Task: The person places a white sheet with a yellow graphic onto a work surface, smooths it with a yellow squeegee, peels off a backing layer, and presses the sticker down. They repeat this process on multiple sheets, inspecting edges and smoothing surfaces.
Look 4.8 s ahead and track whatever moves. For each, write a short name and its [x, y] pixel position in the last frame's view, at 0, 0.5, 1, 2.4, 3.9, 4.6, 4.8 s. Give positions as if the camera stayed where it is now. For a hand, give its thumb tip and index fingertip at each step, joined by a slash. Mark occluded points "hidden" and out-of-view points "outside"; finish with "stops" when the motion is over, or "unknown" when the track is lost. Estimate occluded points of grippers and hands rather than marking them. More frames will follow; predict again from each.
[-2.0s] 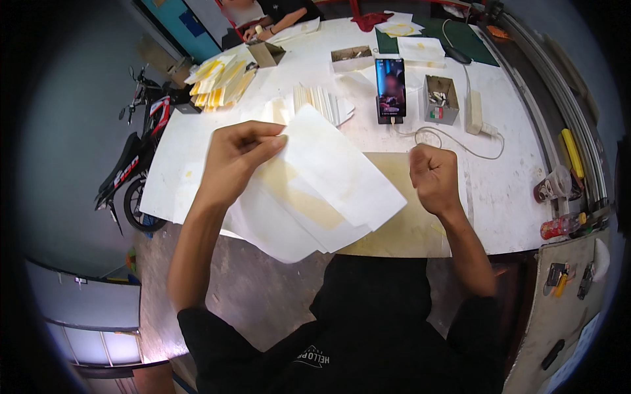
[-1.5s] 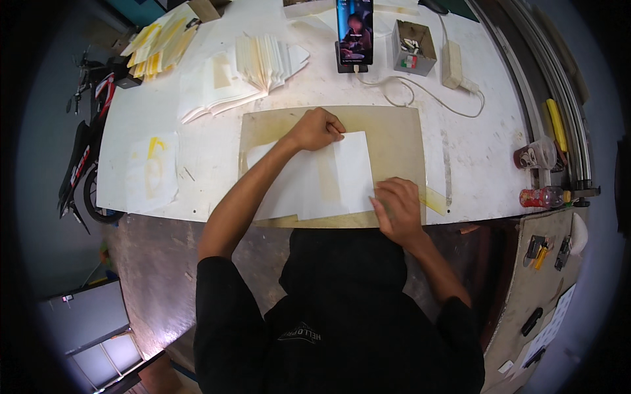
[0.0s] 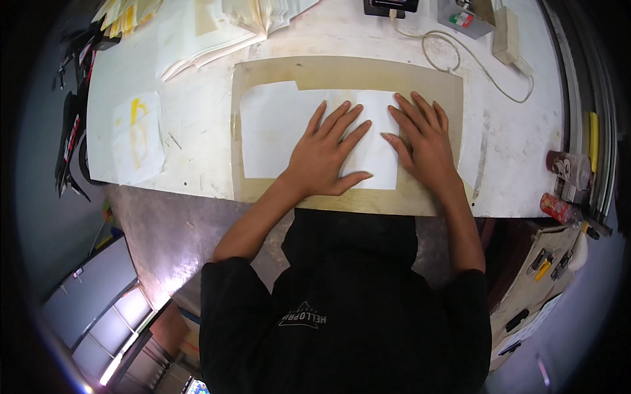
white sheet with yellow graphic: [320, 136] [322, 137] hidden [322, 133] [263, 120] [329, 129] [332, 154]
translucent yellow strip: hidden [447, 190] [401, 186] [418, 101] [441, 109] [431, 150] [404, 136]
right hand: [390, 139]/[393, 117] [453, 200]/[468, 192] [417, 195]/[416, 180] [426, 110]/[425, 97] [446, 118]/[454, 107] [415, 162]/[417, 165] [395, 151]/[403, 156]

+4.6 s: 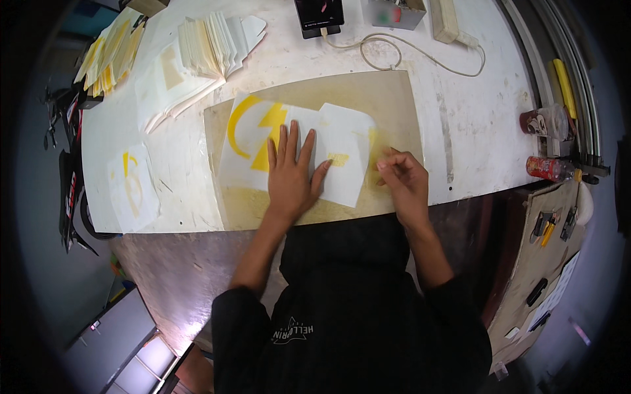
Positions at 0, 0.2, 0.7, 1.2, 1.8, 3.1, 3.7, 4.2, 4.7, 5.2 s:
white sheet with yellow graphic: [296, 150] [303, 172] [305, 172] [306, 173] [307, 172] [282, 167] [310, 160] [314, 150] stops
translucent yellow strip: [377, 144] [350, 138] [353, 127] [351, 132] [410, 132] [396, 137] [406, 119] [401, 127] stops
left hand: [326, 164]/[312, 132] [339, 181]/[316, 150] [340, 183]/[316, 153] [340, 183]/[315, 154] [349, 225]/[336, 183] [248, 155]/[250, 145] [336, 174]/[307, 141] [345, 178]/[325, 132] [316, 180]/[301, 152] [316, 179]/[300, 151]
right hand: [379, 161]/[383, 165] [360, 156]/[369, 159] [369, 137]/[376, 141] [371, 141]/[378, 142] [417, 146]/[421, 148] [411, 142]/[415, 146] [420, 127]/[433, 124] [372, 149]/[391, 135] [380, 139]/[391, 131] [376, 147]/[385, 134]

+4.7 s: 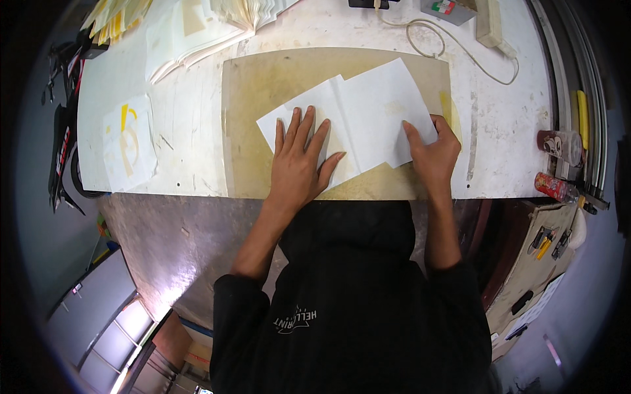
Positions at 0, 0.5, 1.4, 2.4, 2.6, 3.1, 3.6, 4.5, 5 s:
white sheet with yellow graphic: [347, 125] [345, 124] [339, 128] [324, 136] [322, 136] [322, 137] [322, 138] [323, 132] [322, 142]
left hand: [337, 154]/[326, 122] [337, 153]/[326, 121] [333, 151]/[323, 119] [326, 152]/[321, 127] [327, 153]/[320, 128] [307, 147]/[317, 126] [317, 145]/[312, 121] [322, 146]/[312, 125] [316, 156]/[314, 132]
right hand: [411, 123]/[422, 117] [407, 131]/[417, 120] [389, 150]/[395, 132] [352, 156]/[357, 117] [348, 176]/[351, 122] [367, 169]/[359, 148] [365, 183]/[352, 171] [348, 114]/[339, 90] [350, 136]/[350, 108]

